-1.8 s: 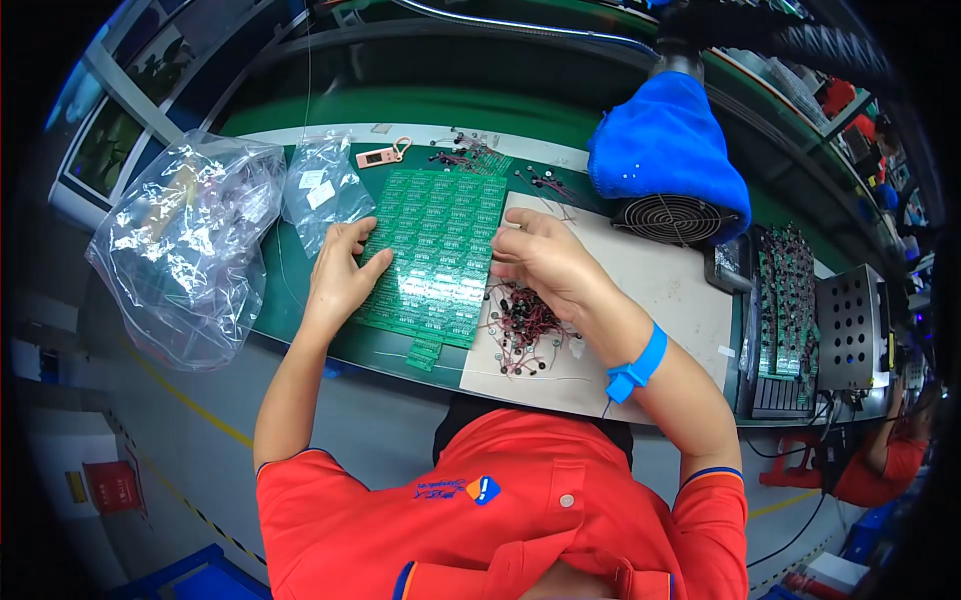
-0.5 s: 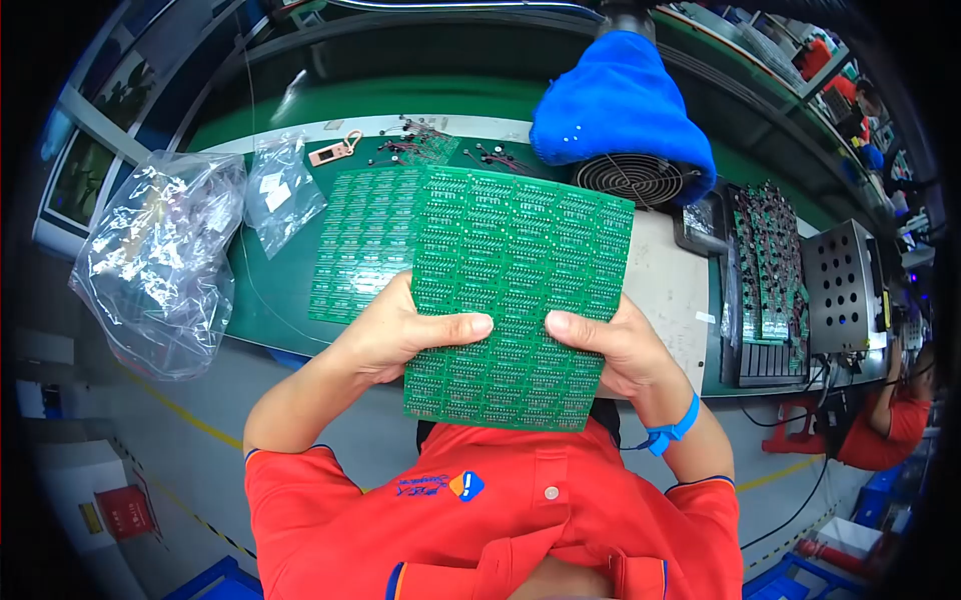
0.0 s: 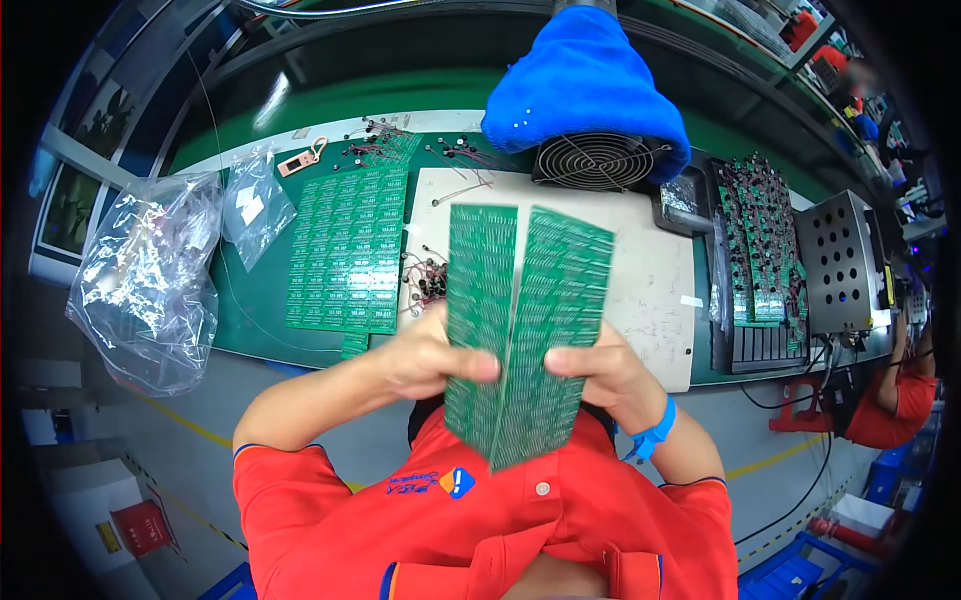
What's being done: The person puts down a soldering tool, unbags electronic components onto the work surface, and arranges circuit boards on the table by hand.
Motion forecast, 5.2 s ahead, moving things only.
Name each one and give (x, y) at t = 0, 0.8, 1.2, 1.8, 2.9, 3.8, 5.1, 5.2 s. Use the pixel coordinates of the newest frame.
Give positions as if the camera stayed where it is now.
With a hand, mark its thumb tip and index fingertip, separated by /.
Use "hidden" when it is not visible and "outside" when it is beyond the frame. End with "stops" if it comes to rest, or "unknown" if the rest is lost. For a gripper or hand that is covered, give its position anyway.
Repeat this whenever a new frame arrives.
green circuit board half-panel: (553, 333) (639, 301) (622, 292) (633, 292) (601, 273) (599, 251) stops
green circuit board half-panel: (479, 322) (358, 252) stops
left hand: (497, 359)/(518, 303) (390, 274)/(342, 209) (391, 279)/(356, 208) (558, 283)/(561, 265) (535, 287)/(547, 242) (408, 214)/(419, 192) (327, 225)/(318, 198) (225, 243)/(206, 218)
right hand: (555, 359)/(529, 297) (683, 291)/(662, 262) (680, 293)/(657, 261) (724, 308)/(707, 274) (638, 309)/(659, 265) (653, 290)/(658, 265) (676, 322)/(672, 352) (673, 322)/(670, 353)

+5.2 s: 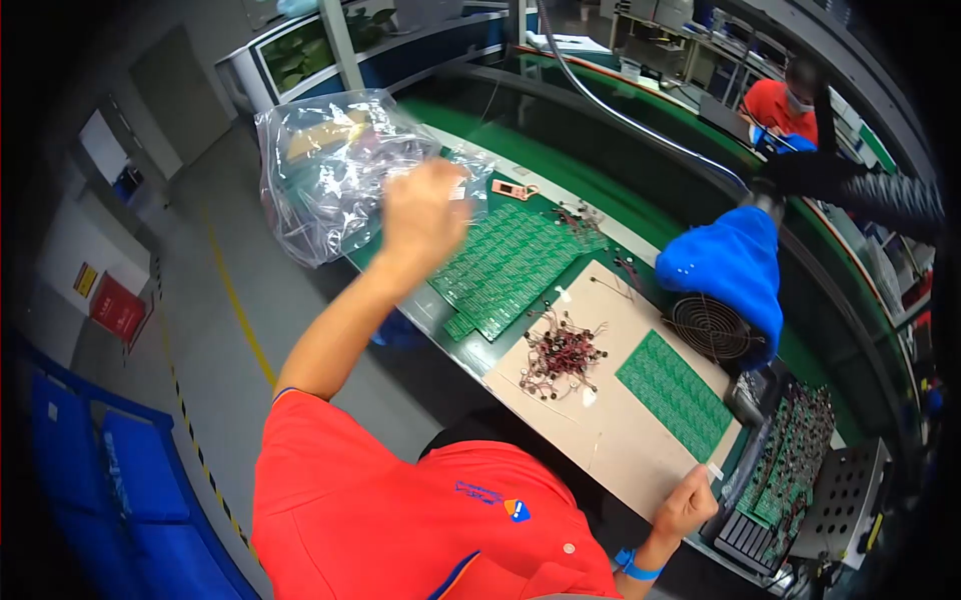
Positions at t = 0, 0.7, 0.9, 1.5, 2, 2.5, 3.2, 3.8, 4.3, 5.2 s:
large clear plastic bag: (338, 172) (338, 172) (338, 172) (349, 169) (365, 171) stops
small labeled zip bag: hidden hidden hidden hidden (264, 180) (651, 423) (667, 385) (687, 314) (668, 247) (681, 286)
bundle of red-wired components: hidden hidden hidden hidden (293, 195) (646, 463) (660, 424) (696, 352) (671, 288) (674, 302)
left hand: (453, 197)/(458, 171) (364, 140)/(371, 138) (359, 155)/(359, 153) (314, 125)/(319, 128) (227, 210)/(220, 162) (491, 200)/(492, 183) (445, 202)/(472, 190) (699, 266)/(684, 275) (672, 157)/(675, 173) (713, 239)/(705, 237)
right hand: (699, 468)/(682, 494) (699, 458)/(680, 484) (701, 457)/(681, 483) (699, 457)/(679, 483) (627, 478)/(682, 431) (652, 452)/(642, 423) (692, 404)/(674, 385) (723, 349)/(707, 329) (703, 285)/(695, 276) (720, 248)/(702, 264)

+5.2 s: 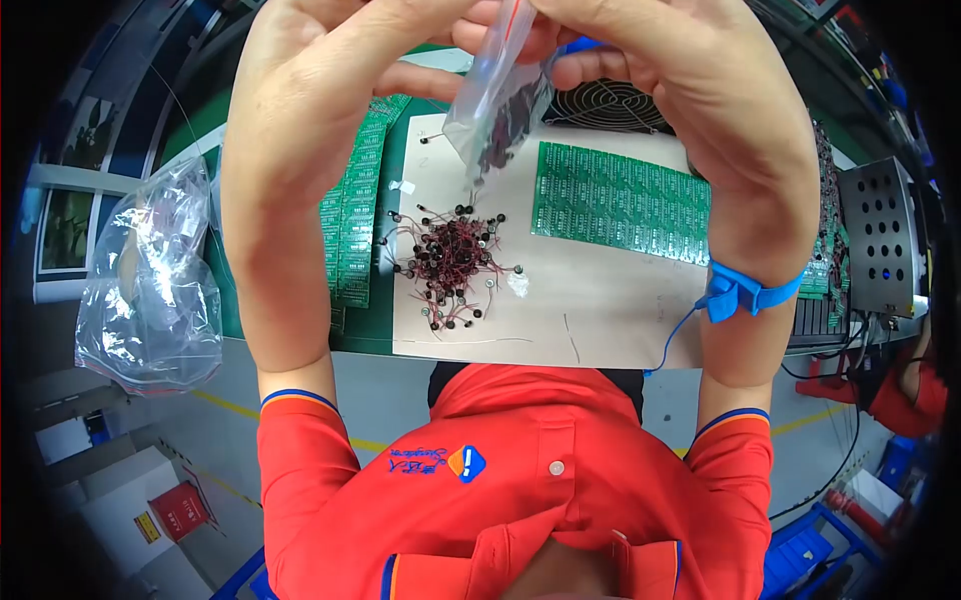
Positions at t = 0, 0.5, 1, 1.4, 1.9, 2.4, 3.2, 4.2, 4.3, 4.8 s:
small labeled zip bag: (499, 90) (511, 122) (537, 129) (528, 144) (561, 192) (562, 180) (530, 133) (393, 9) (355, 22) outside
bundle of red-wired components: (508, 127) (538, 166) (571, 169) (572, 170) (601, 210) (599, 197) (575, 177) hidden hidden hidden
left hand: outside outside/(512, 9) (512, 5)/(527, 23) (502, 22)/(494, 45) (535, 39)/(534, 43) (476, 40)/(492, 30) (460, 8)/(435, 33) (272, 1)/(244, 40) (253, 0)/(232, 36) outside/(271, 5)
right hand: outside/(508, 22) outside/(511, 19) outside/(519, 44) (511, 4)/(503, 50) (530, 9)/(544, 89) (542, 6)/(559, 79) (566, 40)/(550, 102) (524, 51)/(525, 55) (499, 55)/(513, 58) (448, 204)/(470, 139)

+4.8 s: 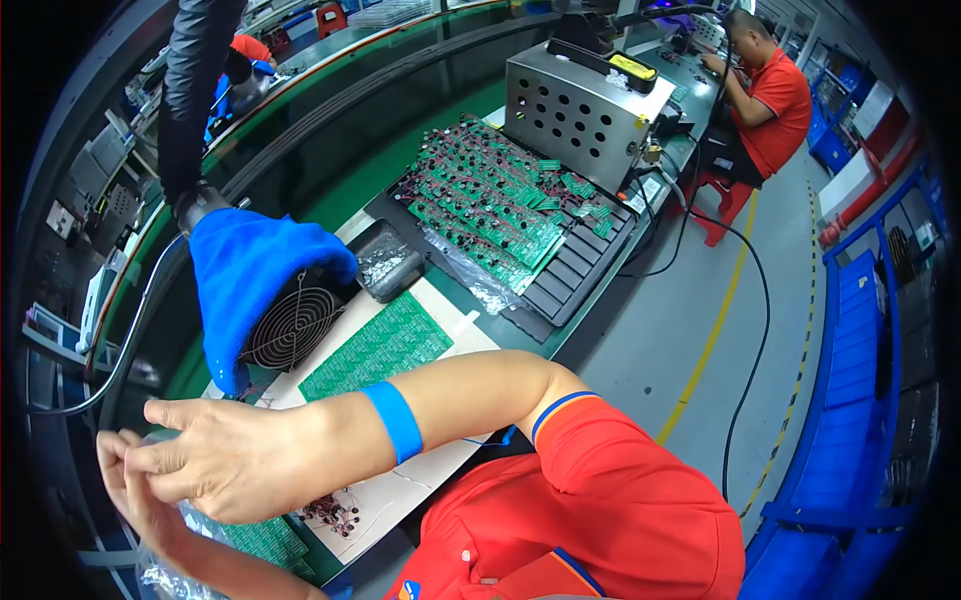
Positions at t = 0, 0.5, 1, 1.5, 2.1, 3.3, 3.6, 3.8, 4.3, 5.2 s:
small labeled zip bag: (168, 428) (182, 402) (248, 466) (256, 482) (239, 474) (228, 468) (220, 466) (211, 471) (213, 479) (209, 497)
bundle of red-wired components: hidden (235, 416) (251, 474) (258, 490) (241, 479) (238, 444) (248, 432) (251, 415) stops
left hand: (129, 442)/(130, 455) (172, 444)/(208, 396) (210, 468)/(219, 455) (213, 483)/(221, 486) (193, 483)/(200, 481) (193, 493)/(202, 485) (182, 484)/(189, 478) (178, 490)/(184, 486) (182, 504)/(189, 501) (177, 519)/(183, 516)
right hand: (213, 507)/(203, 485) (155, 357)/(156, 344) (244, 448)/(224, 460) (266, 479)/(251, 477) (261, 483)/(218, 454) (249, 447)/(246, 443) (245, 435)/(253, 426) (249, 422)/(261, 409) (260, 417)/(237, 395) (246, 429)/(251, 416)

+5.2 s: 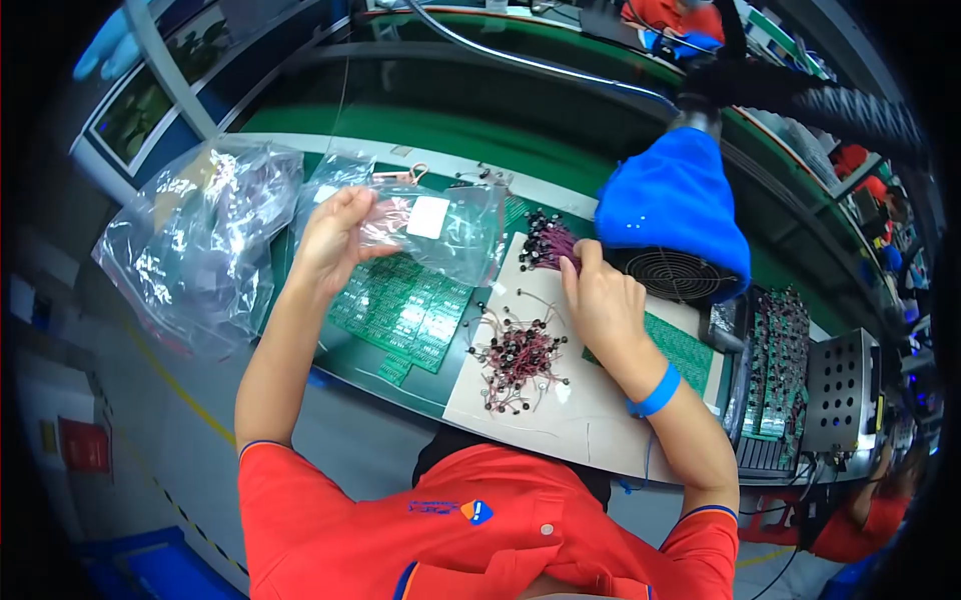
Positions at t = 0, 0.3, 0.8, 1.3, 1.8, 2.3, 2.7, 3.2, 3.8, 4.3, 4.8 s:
large clear plastic bag: (198, 243) (198, 243) (198, 243) (198, 243) (198, 243) (198, 243) (198, 243) (198, 243) (200, 231) (219, 212) (218, 220)
small labeled zip bag: (429, 228) (486, 249) (504, 265) (346, 199) (331, 202) (332, 192) (321, 170) (333, 188) (328, 205) (328, 205) (336, 192)
left hand: (370, 190)/(377, 197) (417, 206)/(422, 212) (442, 254)/(437, 238) (319, 204)/(320, 205) (352, 221)/(339, 186) (346, 200)/(333, 205) (350, 173)/(331, 165) (364, 192)/(349, 167) (191, 236)/(178, 175) (218, 223)/(225, 207) (352, 210)/(345, 181)
right hand: (566, 262)/(581, 263) (542, 249)/(548, 254) (579, 241)/(578, 242) (568, 250)/(563, 245) (548, 317)/(540, 322) (590, 393)/(581, 397) (620, 411)/(610, 417) (620, 425)/(609, 429) (627, 431)/(617, 438) (617, 436)/(607, 439) (619, 441)/(610, 444)

